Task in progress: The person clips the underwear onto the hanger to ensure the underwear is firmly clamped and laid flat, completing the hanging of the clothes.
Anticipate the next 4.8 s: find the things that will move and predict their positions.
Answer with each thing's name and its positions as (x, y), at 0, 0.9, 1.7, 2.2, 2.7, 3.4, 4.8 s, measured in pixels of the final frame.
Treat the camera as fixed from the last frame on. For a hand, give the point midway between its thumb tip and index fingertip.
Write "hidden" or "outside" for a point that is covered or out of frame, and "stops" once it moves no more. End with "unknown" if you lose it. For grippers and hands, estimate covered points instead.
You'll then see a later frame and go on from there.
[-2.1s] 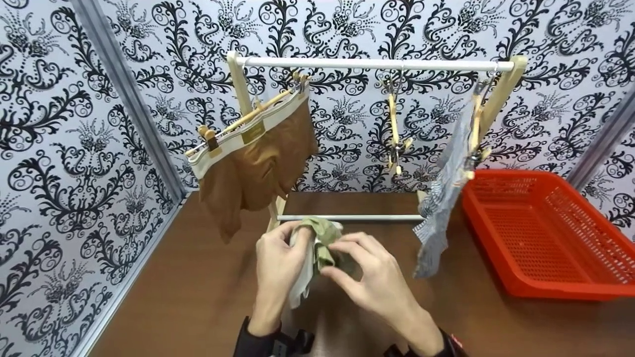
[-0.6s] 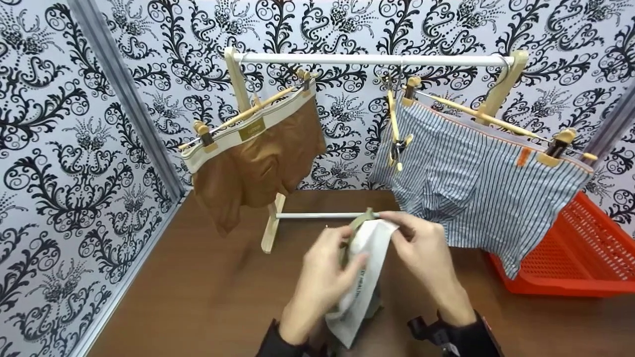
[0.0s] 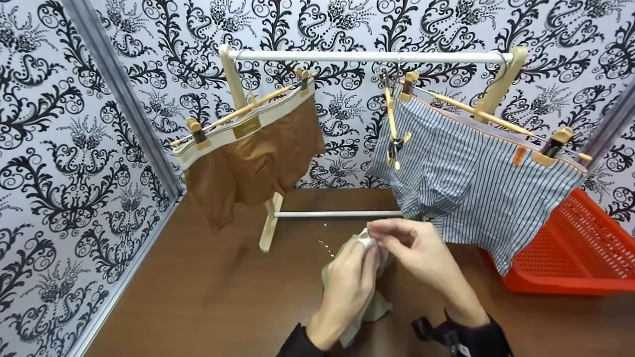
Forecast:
olive green underwear with white waistband: (373, 294) (384, 269) (436, 270) (414, 261) (378, 252) (377, 262) (358, 303)
left hand: (377, 251) (396, 269) (374, 269) (326, 240) (295, 222) (291, 226) (294, 236)
right hand: (377, 235) (404, 220) (472, 196) (482, 191) (466, 200) (466, 207) (407, 237)

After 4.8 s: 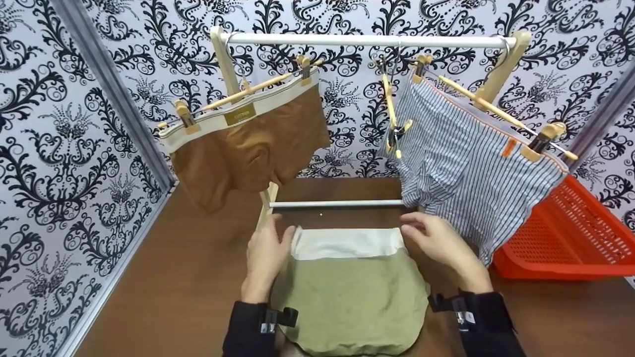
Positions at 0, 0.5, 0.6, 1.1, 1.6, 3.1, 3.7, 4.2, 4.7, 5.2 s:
wooden clip hanger: (390, 103) (390, 103) (390, 103) (390, 103) (390, 103) (394, 105) (394, 101) (388, 100) (370, 154) (342, 200)
left hand: (290, 226) (316, 264) (312, 265) (319, 258) (337, 237) (385, 91) (391, 91) (378, 86) (365, 139) (340, 198)
right hand: (404, 226) (385, 265) (383, 268) (382, 252) (390, 209) (417, 130) (422, 128) (413, 136) (411, 193) (393, 217)

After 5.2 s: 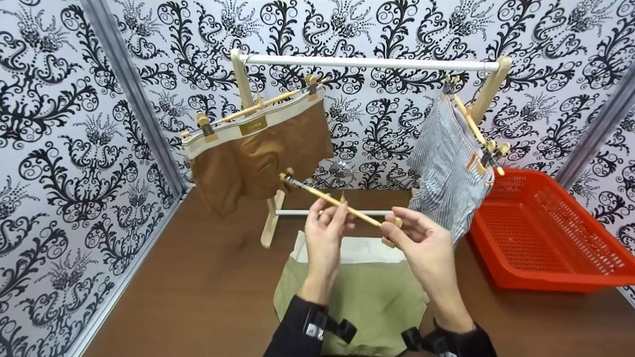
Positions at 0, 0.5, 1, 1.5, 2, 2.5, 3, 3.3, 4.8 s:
wooden clip hanger: (343, 206) (355, 197) (362, 208) (358, 212) (352, 209) (353, 211) (349, 223) (350, 228) (353, 235)
left hand: (341, 204) (294, 198) (295, 203) (295, 207) (291, 202) (295, 214) (297, 223) (300, 228) (306, 237)
right hand: (390, 221) (412, 202) (423, 197) (417, 202) (407, 205) (405, 211) (395, 221) (394, 226) (397, 232)

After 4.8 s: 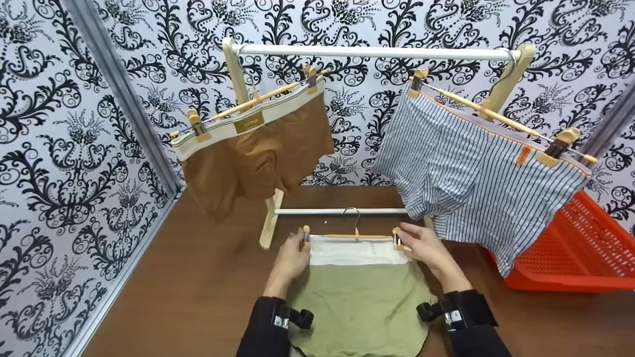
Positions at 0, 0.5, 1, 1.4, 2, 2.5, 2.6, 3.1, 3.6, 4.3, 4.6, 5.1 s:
olive green underwear with white waistband: (359, 296) (359, 296) (359, 296) (359, 296) (359, 296) (359, 296) (359, 296) (359, 296) (359, 296) (341, 293) (346, 292) (347, 292)
wooden clip hanger: (356, 236) (356, 237) (356, 237) (356, 236) (363, 236) (363, 236) (363, 236) (365, 236) (364, 235) (370, 235) (374, 231) (385, 232)
left hand: (307, 238) (315, 241) (322, 252) (320, 255) (310, 254) (307, 253) (307, 252) (308, 257) (308, 254) (310, 252) (312, 243) (314, 237)
right hand: (403, 232) (392, 239) (389, 254) (392, 253) (397, 250) (349, 252) (339, 248) (318, 234) (315, 236) (317, 234) (317, 220) (318, 221)

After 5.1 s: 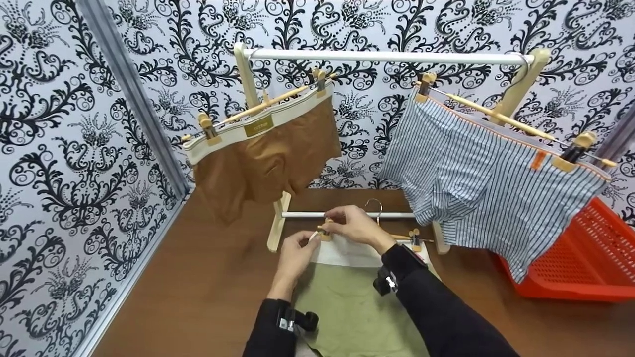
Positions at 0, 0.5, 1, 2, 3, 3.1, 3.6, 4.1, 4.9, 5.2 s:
olive green underwear with white waistband: (357, 297) (355, 297) (354, 297) (351, 296) (350, 297) (350, 297) (349, 297) (351, 298) (377, 301) (377, 301)
wooden clip hanger: (393, 236) (401, 239) (400, 239) (388, 234) (380, 241) (380, 240) (373, 240) (373, 242) (342, 241) (349, 240)
left hand: (322, 241) (322, 241) (327, 241) (320, 238) (315, 238) (314, 239) (312, 239) (314, 241) (386, 240) (397, 244)
right hand: (326, 224) (326, 229) (323, 227) (325, 225) (317, 234) (317, 235) (314, 234) (316, 233) (420, 252) (417, 256)

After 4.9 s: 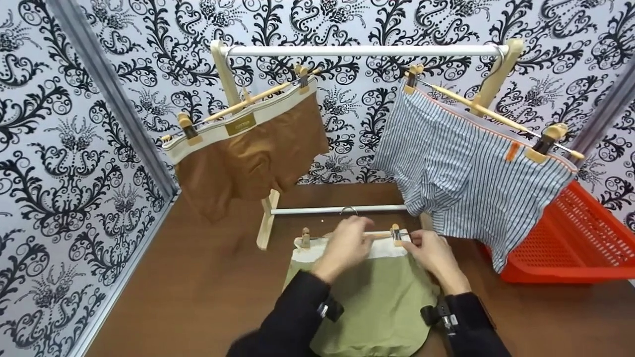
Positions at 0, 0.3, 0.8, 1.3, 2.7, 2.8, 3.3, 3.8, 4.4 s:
olive green underwear with white waistband: (363, 294) (363, 294) (385, 294) (381, 293) (374, 294) stops
wooden clip hanger: (330, 236) (338, 235) (350, 238) (347, 239) (342, 236) stops
left hand: (374, 234) (385, 236) (401, 237) (399, 235) (395, 223) (394, 223) (391, 213) stops
right hand: (408, 243) (406, 248) (407, 258) (402, 250) (402, 238) (402, 238) (402, 245) (403, 237) (405, 231)

